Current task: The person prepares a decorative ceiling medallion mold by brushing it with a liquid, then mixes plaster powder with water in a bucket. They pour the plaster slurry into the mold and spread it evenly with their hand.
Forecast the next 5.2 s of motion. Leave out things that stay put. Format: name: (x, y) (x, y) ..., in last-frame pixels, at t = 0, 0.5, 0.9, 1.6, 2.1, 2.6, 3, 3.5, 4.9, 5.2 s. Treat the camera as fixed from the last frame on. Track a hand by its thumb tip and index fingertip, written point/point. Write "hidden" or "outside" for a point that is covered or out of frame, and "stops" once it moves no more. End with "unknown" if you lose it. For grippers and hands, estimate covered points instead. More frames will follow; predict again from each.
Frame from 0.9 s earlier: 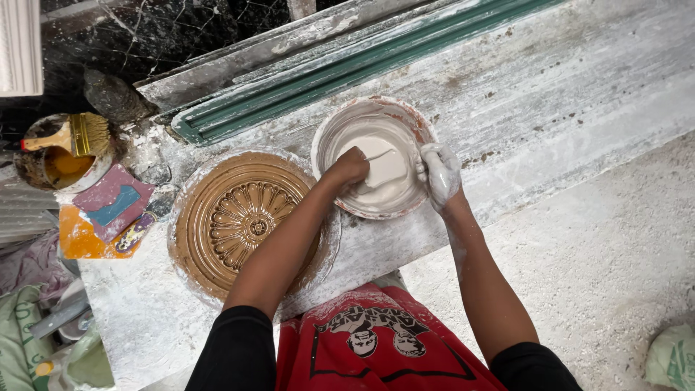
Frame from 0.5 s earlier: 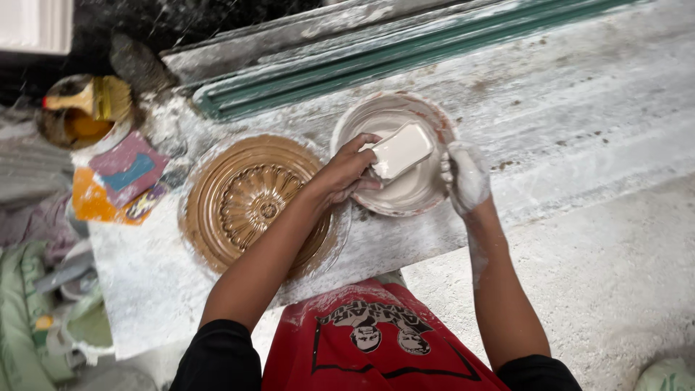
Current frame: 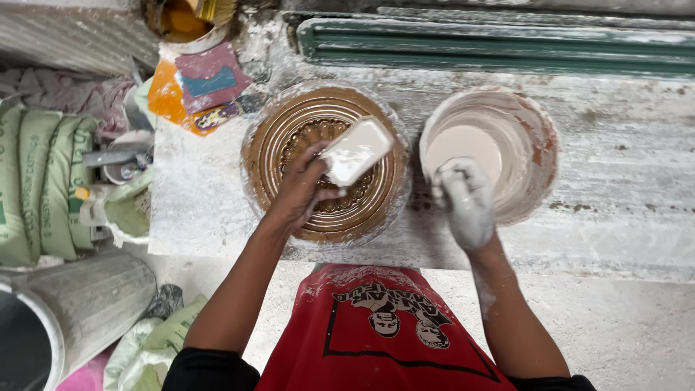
small rectangular plastic scoop: (355, 151) (264, 161) (257, 153) (282, 123) (338, 135) (342, 176) (308, 203) (250, 178) (270, 149) (223, 172)
left hand: (328, 162)/(333, 144) (252, 177)/(249, 164) (245, 168)/(242, 157) (274, 136)/(266, 122) (326, 146)/(322, 131) (337, 192)/(334, 173) (307, 220)/(300, 198) (262, 199)/(249, 176) (280, 171)/(265, 152) (217, 193)/(220, 187)
right hand: (447, 175)/(443, 178) (376, 187)/(374, 187) (380, 182)/(379, 181) (390, 173)/(389, 173) (398, 178)/(394, 172) (397, 190)/(393, 184) (383, 198)/(377, 193) (377, 193)/(372, 189) (357, 199)/(353, 185) (321, 206)/(312, 181)

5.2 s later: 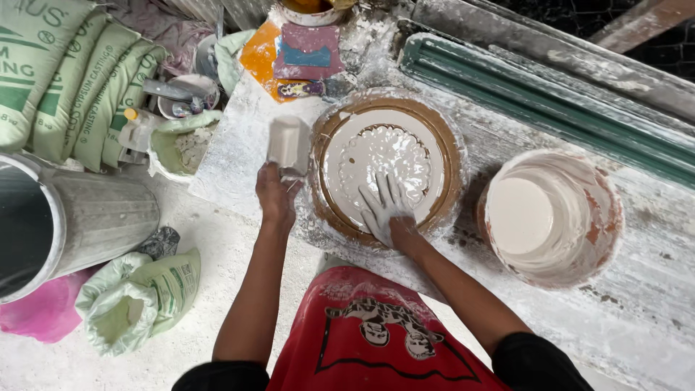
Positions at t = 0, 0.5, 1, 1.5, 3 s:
small rectangular plastic scoop: (288, 146) (267, 138) stops
left hand: (274, 163)/(277, 158) (260, 157)/(259, 154) (313, 177)/(311, 163) (316, 177)/(319, 169) (317, 192)/(319, 186)
right hand: (364, 210)/(363, 183) (395, 189)/(398, 186) (383, 191)/(390, 181) (343, 187)/(350, 163) (323, 154)/(343, 132)

